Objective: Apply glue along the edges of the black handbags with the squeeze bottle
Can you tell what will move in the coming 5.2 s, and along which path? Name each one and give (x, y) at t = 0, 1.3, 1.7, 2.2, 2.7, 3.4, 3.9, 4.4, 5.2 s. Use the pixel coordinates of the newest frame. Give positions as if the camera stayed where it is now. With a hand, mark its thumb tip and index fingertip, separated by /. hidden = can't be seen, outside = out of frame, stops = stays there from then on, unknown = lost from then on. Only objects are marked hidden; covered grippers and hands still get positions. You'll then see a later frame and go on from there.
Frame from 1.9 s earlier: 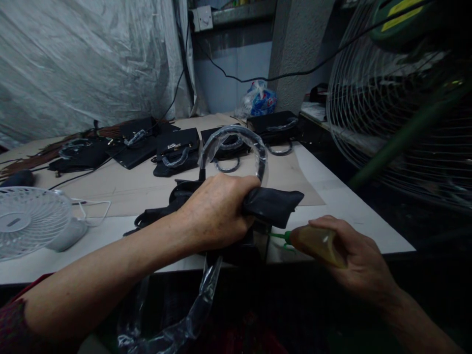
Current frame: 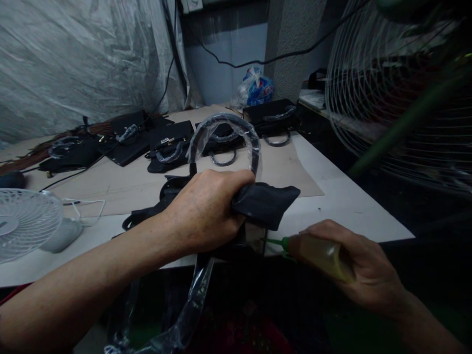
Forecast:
black handbag with plastic-wrapped handles: (227, 226) (224, 239) (225, 239) (224, 239) (213, 249) (220, 265) (218, 187) (261, 230) (264, 234)
glue squeeze bottle with green nozzle: (317, 255) (323, 266) (319, 263) (317, 268) (323, 259) (318, 266) (422, 255) (411, 267) (391, 270)
left hand: (236, 209)/(248, 206) (233, 226)/(249, 221) (232, 226)/(247, 220) (232, 226)/(247, 220) (227, 247)/(238, 246) (218, 260)/(239, 263) (195, 162)/(190, 156) (277, 250)/(276, 239) (269, 251)/(258, 244)
right hand: (312, 255)/(306, 238) (318, 266)/(315, 242) (314, 264)/(314, 243) (314, 266)/(311, 244) (311, 259)/(317, 238) (310, 264)/(311, 250) (401, 239)/(414, 229) (393, 259)/(406, 245) (373, 264)/(382, 250)

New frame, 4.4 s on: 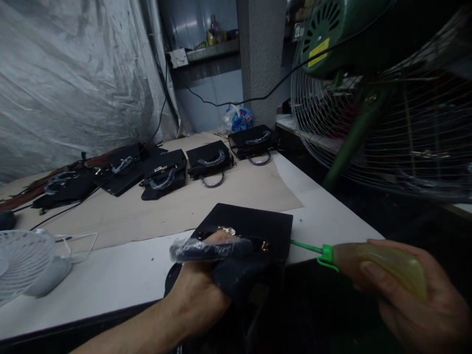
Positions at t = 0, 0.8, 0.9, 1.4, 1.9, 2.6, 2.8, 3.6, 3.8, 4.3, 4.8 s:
black handbag with plastic-wrapped handles: (240, 246) (247, 250) (247, 249) (247, 249) (245, 250) (246, 248) (246, 249) stops
glue squeeze bottle with green nozzle: (375, 267) (354, 272) (352, 269) (348, 266) (346, 267) (346, 259) (359, 266) (348, 274) stops
left hand: (253, 263)/(254, 253) (251, 266)/(243, 261) (250, 266)/(244, 262) (248, 264)/(239, 259) (244, 261)/(234, 257) (245, 261)/(233, 256) (243, 262)/(235, 257) (250, 263)/(242, 258) (250, 263)/(243, 262) (247, 260)/(240, 256) (251, 262)/(248, 257)
right hand: (359, 261)/(369, 247) (339, 268)/(347, 254) (337, 264)/(346, 250) (333, 261)/(337, 248) (334, 265)/(337, 251) (334, 257)/(343, 244) (344, 263)/(355, 247) (332, 269)/(336, 253) (332, 265)/(337, 251) (333, 269)/(339, 255) (334, 272)/(340, 253)

